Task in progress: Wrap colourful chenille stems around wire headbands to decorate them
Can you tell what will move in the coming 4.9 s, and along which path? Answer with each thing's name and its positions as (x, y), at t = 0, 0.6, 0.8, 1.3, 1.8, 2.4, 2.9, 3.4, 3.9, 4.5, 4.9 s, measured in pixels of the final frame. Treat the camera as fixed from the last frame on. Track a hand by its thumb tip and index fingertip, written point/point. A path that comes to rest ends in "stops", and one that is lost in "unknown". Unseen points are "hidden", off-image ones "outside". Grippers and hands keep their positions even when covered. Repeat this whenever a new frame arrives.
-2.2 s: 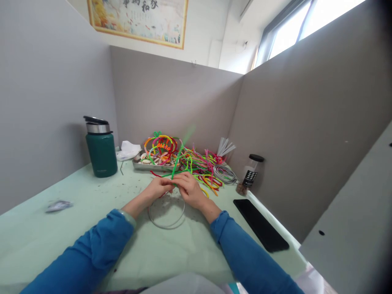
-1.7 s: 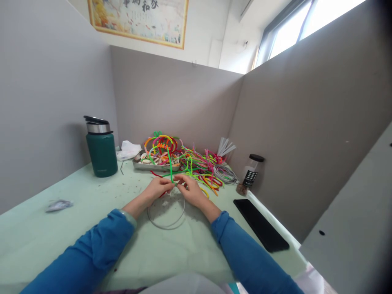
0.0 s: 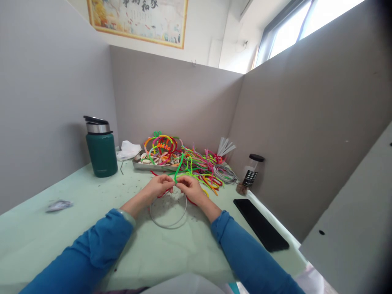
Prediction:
left hand: (178, 182)/(173, 184) (179, 181)/(172, 186) (178, 182)/(172, 186) (178, 181)/(173, 187) (177, 186)/(169, 192) (178, 184)/(172, 183) (174, 185)/(175, 182) (175, 184)/(178, 184) (175, 184)/(177, 184) (175, 179)/(175, 179) (177, 180)/(176, 179)
right hand: (177, 184)/(176, 183) (177, 186)/(176, 188) (176, 185)/(176, 186) (175, 186)/(177, 187) (174, 190)/(176, 190) (176, 187)/(177, 188) (178, 183)/(179, 184) (177, 183)/(179, 184) (177, 182)/(179, 182) (178, 177)/(177, 182) (179, 177)/(182, 179)

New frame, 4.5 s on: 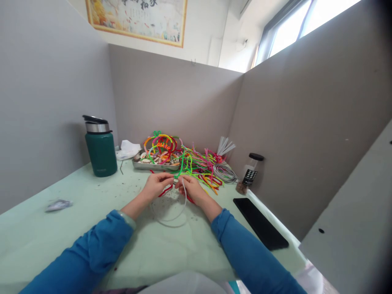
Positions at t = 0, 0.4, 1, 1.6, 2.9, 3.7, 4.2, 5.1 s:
grey wire headband: (170, 202) (169, 203) (168, 203) (166, 204) (167, 204) (163, 207) stops
green chenille stem: (182, 165) (186, 164) (209, 169) (216, 176) (218, 185) (191, 153) (170, 160) (169, 170)
left hand: (175, 179)/(175, 179) (177, 180)/(176, 179) (177, 180)/(175, 178) (177, 181)/(175, 180) (177, 181)/(172, 182) (178, 186)/(174, 187) (180, 190)/(175, 190) (177, 184)/(173, 189)
right hand: (178, 177)/(177, 182) (179, 177)/(182, 179) (179, 178)/(181, 179) (177, 182)/(177, 181) (179, 183)/(176, 182) (176, 186)/(175, 187) stops

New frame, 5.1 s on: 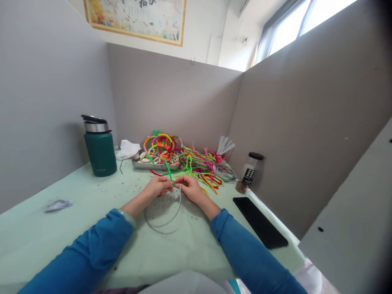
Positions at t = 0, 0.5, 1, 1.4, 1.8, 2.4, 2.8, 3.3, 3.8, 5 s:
grey wire headband: (162, 207) (163, 210) (163, 209) (165, 208) (165, 207) (167, 210) (167, 210) (167, 210) (166, 201) (166, 189)
green chenille stem: (168, 169) (172, 166) (172, 167) (171, 165) (172, 166) (177, 165) (180, 164) (183, 164) (211, 169) (179, 141)
left hand: (177, 183)/(172, 188) (178, 185)/(173, 192) (180, 185)/(174, 184) (179, 186)/(177, 186) (179, 186)/(179, 188) (182, 190)/(183, 191) (182, 190)/(183, 192) (182, 188)/(183, 189) (175, 176)/(173, 179) (170, 171)/(168, 176)
right hand: (175, 186)/(175, 183) (178, 182)/(173, 179) (175, 185)/(172, 182) (176, 185)/(172, 183) (177, 180)/(176, 185) (178, 180)/(180, 185) (179, 179)/(181, 181) (180, 177)/(183, 180) (181, 176)/(182, 178) (170, 170)/(170, 171)

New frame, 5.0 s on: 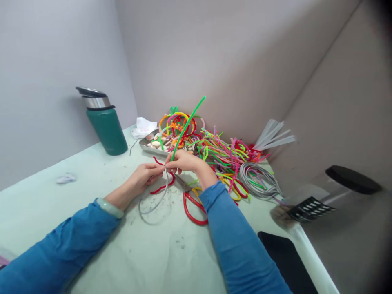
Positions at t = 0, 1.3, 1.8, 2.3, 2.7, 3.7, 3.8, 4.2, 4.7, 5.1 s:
grey wire headband: (154, 192) (152, 190) (145, 181) (142, 179) (145, 177) (141, 196) (143, 203) (143, 208) (143, 214) (143, 214)
green chenille stem: (186, 127) (187, 131) (187, 138) (189, 134) (192, 136) (168, 141) (166, 141) (169, 147) (164, 149) (163, 144)
left hand: (166, 168)/(164, 174) (165, 170)/(165, 173) (166, 170)/(164, 174) (166, 169)/(165, 173) (167, 169)/(164, 172) (160, 195)/(160, 195) (162, 196)/(161, 195) (162, 199)/(157, 199) (168, 197)/(159, 202) (166, 194)/(157, 199)
right hand: (166, 167)/(166, 169) (169, 169)/(170, 173) (166, 167)/(170, 172) (165, 166)/(169, 171) (166, 166)/(169, 172) (157, 185)/(162, 188) (158, 187)/(162, 189) (159, 187)/(163, 189) (158, 187)/(162, 189) (161, 185)/(164, 187)

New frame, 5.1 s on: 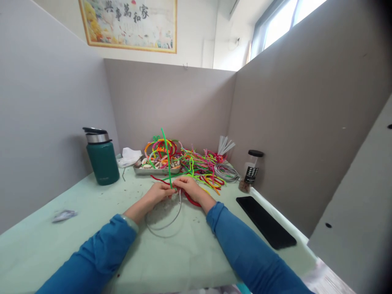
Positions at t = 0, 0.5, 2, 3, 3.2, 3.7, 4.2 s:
green chenille stem: (168, 156) (160, 161) (159, 161) (160, 164) (157, 165) (159, 169) (159, 171)

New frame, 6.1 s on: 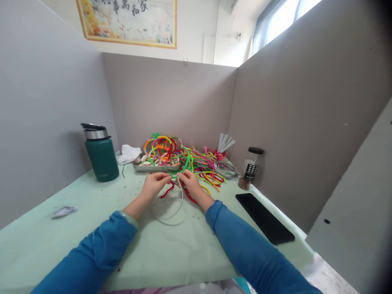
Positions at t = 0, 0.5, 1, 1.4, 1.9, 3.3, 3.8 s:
grey wire headband: (167, 199) (163, 199) (163, 196) (163, 195) (164, 195) (161, 193) (160, 196)
green chenille stem: (187, 163) (195, 164) (200, 172) (200, 173) (199, 173) (189, 157) (187, 160)
left hand: (173, 177)/(171, 179) (172, 179)/(166, 184) (174, 180)/(167, 186) (174, 182)/(169, 186) (174, 182)/(168, 186) (175, 185)/(170, 188) (175, 188)/(172, 189)
right hand: (178, 174)/(181, 179) (173, 180)/(174, 181) (172, 185)/(172, 184) (172, 184)/(173, 183) (172, 184)/(173, 184) stops

